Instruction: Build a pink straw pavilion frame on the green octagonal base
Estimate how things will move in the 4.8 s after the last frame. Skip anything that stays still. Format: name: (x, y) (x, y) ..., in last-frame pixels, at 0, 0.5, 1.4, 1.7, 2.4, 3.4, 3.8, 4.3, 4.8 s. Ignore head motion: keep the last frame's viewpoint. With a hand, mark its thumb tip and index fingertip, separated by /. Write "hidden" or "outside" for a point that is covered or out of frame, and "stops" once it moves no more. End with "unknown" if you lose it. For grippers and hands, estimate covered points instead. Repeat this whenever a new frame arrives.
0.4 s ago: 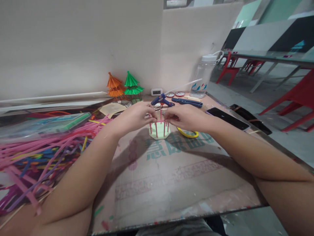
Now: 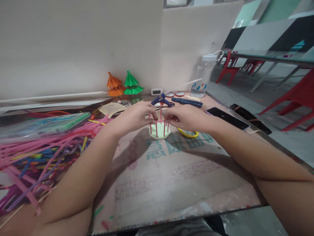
short pink straw piece: (160, 121) (160, 121) (165, 109) (168, 105) (169, 105) (141, 78) (149, 80) (165, 101) (166, 101)
scissors with yellow and red handles: (184, 132) (184, 132) (184, 132) (184, 132) (184, 132) (191, 108) (192, 111) (189, 117) (187, 117)
left hand: (156, 120)/(157, 121) (157, 120)/(158, 122) (164, 111)/(167, 109) (166, 108)/(170, 107) (172, 108)/(171, 114) (141, 85)/(140, 89) (147, 86)/(146, 90) (165, 104)/(164, 108) (164, 105)/(165, 107)
right hand: (169, 120)/(167, 123) (168, 121)/(168, 124) (168, 114)/(168, 114) (171, 107)/(171, 107) (174, 102)/(172, 104) (186, 112)/(183, 105) (202, 119)/(173, 123) (188, 124)/(171, 119) (183, 125)/(172, 117)

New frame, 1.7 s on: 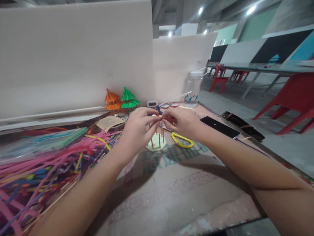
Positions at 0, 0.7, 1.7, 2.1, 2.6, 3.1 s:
short pink straw piece: (161, 118) (161, 119) (135, 96) (142, 98) (157, 115) (158, 116)
scissors with yellow and red handles: (177, 137) (177, 137) (184, 119) (182, 125) (179, 129) (178, 130)
left hand: (159, 121)/(163, 120) (164, 122)/(164, 127) (135, 102)/(135, 105) (140, 103)/(140, 106) (157, 118)/(157, 122) (156, 119)/(158, 121)
right hand: (164, 120)/(164, 120) (165, 116)/(165, 118) (179, 123)/(176, 117) (189, 133)/(166, 135) (179, 137)/(164, 131) (173, 139)/(165, 130)

